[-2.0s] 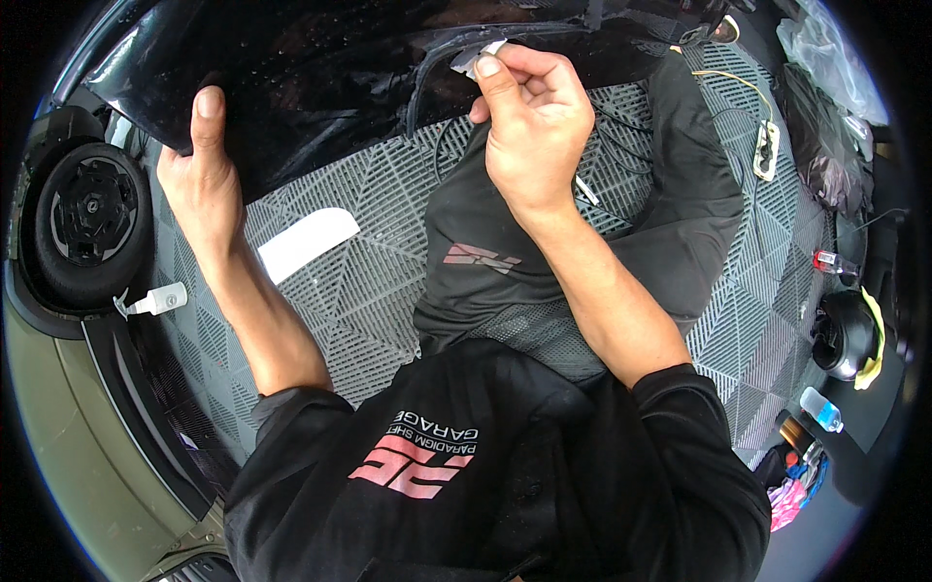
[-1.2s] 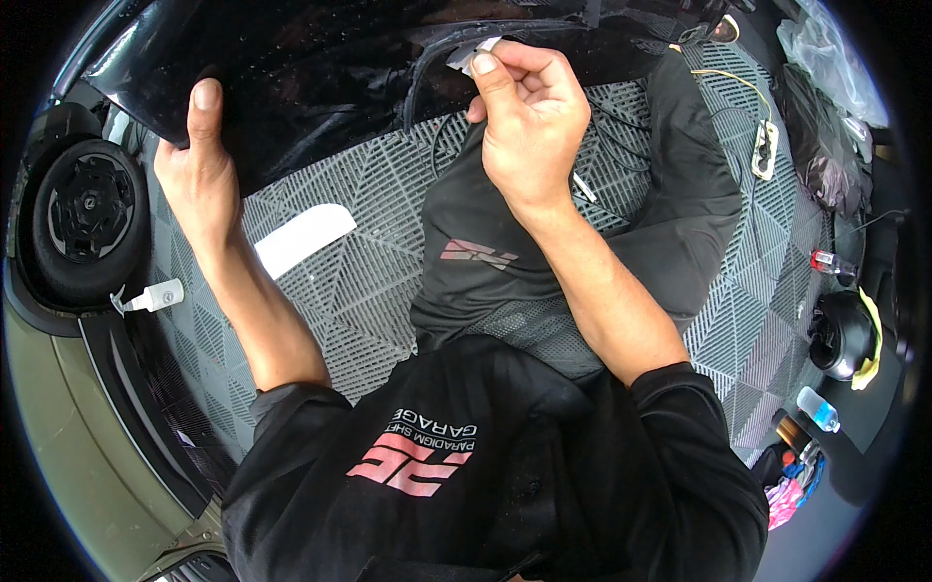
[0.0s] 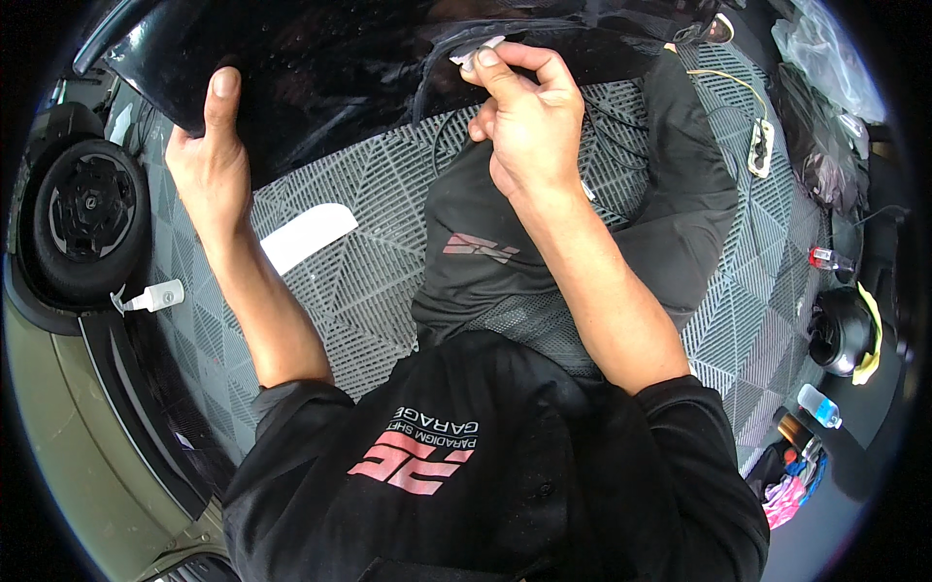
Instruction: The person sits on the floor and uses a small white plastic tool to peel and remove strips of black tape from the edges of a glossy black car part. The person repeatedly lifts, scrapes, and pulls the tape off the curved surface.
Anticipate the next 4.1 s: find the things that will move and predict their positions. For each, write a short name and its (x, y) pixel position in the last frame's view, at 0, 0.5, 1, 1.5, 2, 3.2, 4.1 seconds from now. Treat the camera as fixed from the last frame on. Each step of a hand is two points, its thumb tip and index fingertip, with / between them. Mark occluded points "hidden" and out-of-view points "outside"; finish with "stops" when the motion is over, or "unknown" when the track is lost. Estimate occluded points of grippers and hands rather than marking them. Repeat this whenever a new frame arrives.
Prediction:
small scraper blade: (475, 51) (477, 49) (472, 49) (474, 47) (477, 47) (547, 82) (529, 134)
glossy black car panel: (393, 51) (396, 49) (392, 51) (393, 48) (397, 50) (428, 35) (428, 35)
left hand: (228, 69)/(225, 84) (233, 66)/(229, 86) (231, 69)/(222, 89) (227, 63)/(225, 81) (225, 63)/(227, 78) (427, 130)/(411, 105) (464, 148)/(458, 150)
right hand: (482, 51)/(489, 52) (481, 48)/(494, 46) (478, 49)/(489, 48) (478, 47)/(488, 46) (482, 51)/(487, 46) (539, 94)/(540, 87) (535, 136)/(524, 119)

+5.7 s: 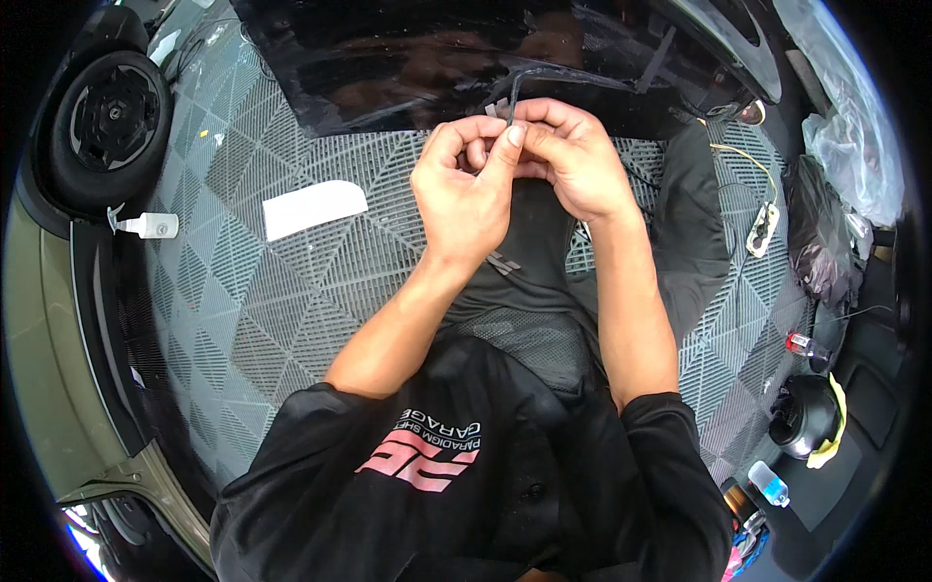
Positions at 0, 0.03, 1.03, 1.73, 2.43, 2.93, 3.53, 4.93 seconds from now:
small scraper blade: (499, 109) (499, 109) (488, 90) (505, 80) (511, 83) (514, 81) stops
strip of black tape: (515, 87) (515, 87) (526, 81) (548, 88) stops
left hand: (516, 135)/(502, 132) (517, 133)/(501, 129) (500, 111)/(483, 100) (506, 96)/(490, 82) (512, 95)/(497, 80) (512, 89)/(498, 82) (512, 90)/(497, 79) (521, 107)/(494, 78)
right hand: (517, 118)/(503, 114) (518, 116)/(504, 112) (529, 100)/(519, 107) (565, 114)/(559, 127) (567, 116)/(556, 128) (566, 115)/(554, 127) (564, 111)/(550, 123) (561, 109)/(547, 120)

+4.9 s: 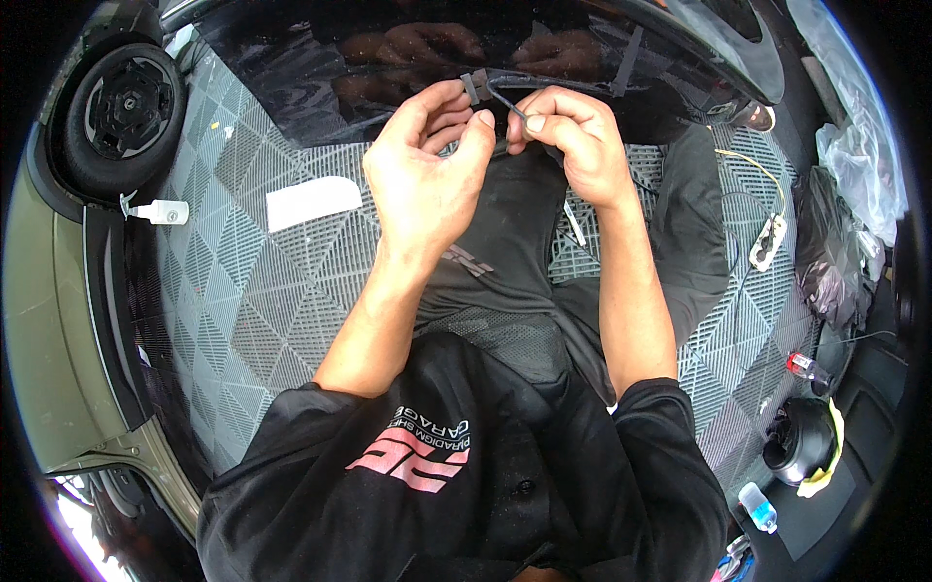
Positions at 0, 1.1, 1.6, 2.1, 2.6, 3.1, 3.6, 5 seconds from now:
left hand: (484, 117)/(461, 88) (487, 122)/(466, 91) (481, 129)/(465, 88) (487, 138)/(470, 92) (495, 139)/(476, 87) (498, 141)/(479, 87) (503, 139)/(481, 86) (527, 166)/(477, 100)
right hand: (529, 119)/(516, 130) (523, 127)/(511, 135) (521, 135)/(515, 142) stops

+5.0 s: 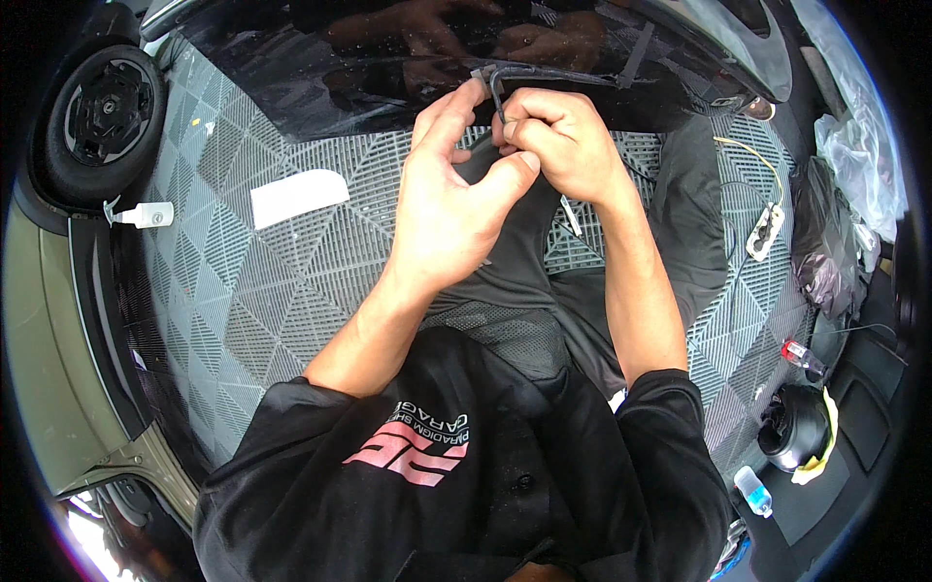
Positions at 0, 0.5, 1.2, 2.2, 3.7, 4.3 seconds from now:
small scraper blade: (482, 79) (481, 77) (483, 73) (490, 72) (497, 71) (500, 73)
left hand: (529, 163)/(472, 90) (531, 158)/(473, 87) (545, 163)/(480, 85) (546, 180)/(485, 85) (535, 176)/(487, 79) (536, 174)/(494, 86)

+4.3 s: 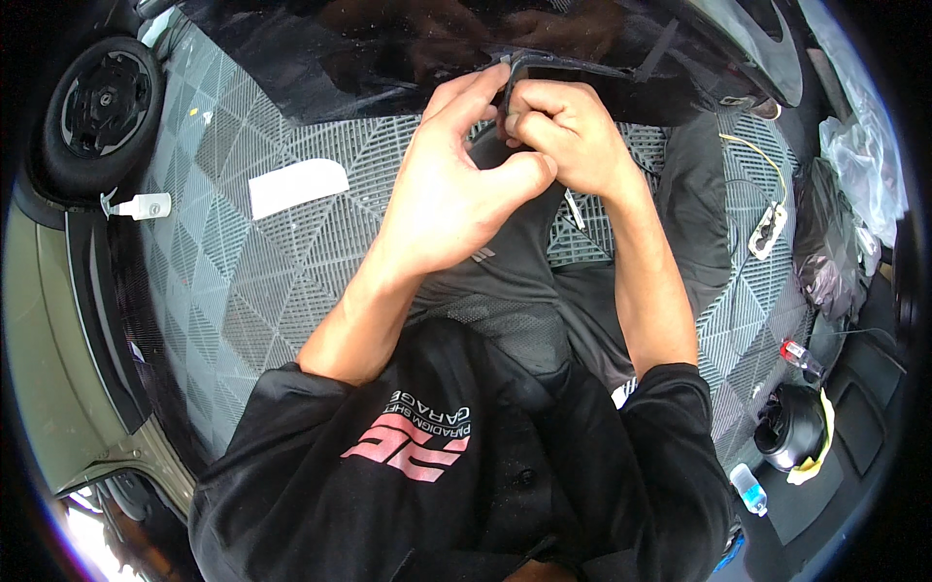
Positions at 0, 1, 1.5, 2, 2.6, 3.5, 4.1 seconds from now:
small scraper blade: (508, 63) (510, 72) (505, 71) (497, 65) (491, 66) (489, 68) (478, 157)
strip of black tape: (507, 92) (489, 78) stops
left hand: (544, 168)/(501, 75) (515, 112)/(480, 60) (518, 118)/(475, 64) (511, 121)/(466, 69) (498, 101)/(465, 59) (473, 82)/(450, 50) (465, 185)/(425, 138)
right hand: (515, 119)/(520, 127) (522, 104)/(529, 73) (515, 105)/(520, 72) (504, 110)/(511, 78) (505, 110)/(502, 81) (509, 111)/(500, 88) (505, 174)/(509, 126)

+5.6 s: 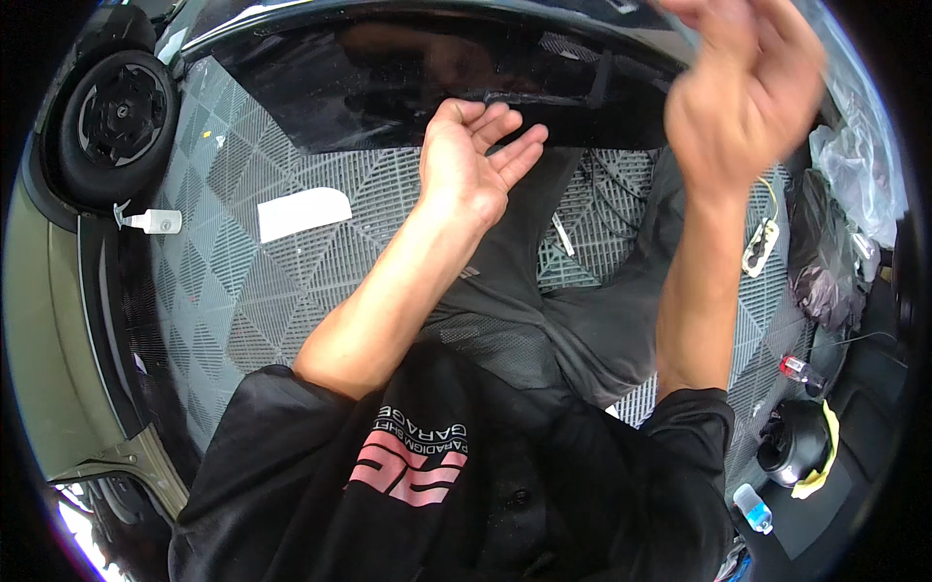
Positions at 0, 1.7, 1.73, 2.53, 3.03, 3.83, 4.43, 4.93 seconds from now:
small scraper blade: hidden hidden hidden hidden (823, 193) (666, 161) (695, 32) hidden
strip of black tape: (492, 102) (429, 155) (428, 156) (444, 179) (614, 212) hidden hidden hidden
glossy black car panel: (444, 76) (439, 91) (439, 91) (442, 71) (453, 66) (453, 66) outside outside
left hand: (470, 105)/(499, 111) (462, 155)/(476, 181) (464, 159)/(478, 186) (467, 201)/(468, 213) (603, 208)/(599, 219) (553, 125)/(571, 138) (562, 55)/(604, 79) outside
right hand: (723, 5)/outside outside outside outside (821, 197)/(821, 193) (658, 171)/(670, 168) (693, 56)/(702, 24) unknown

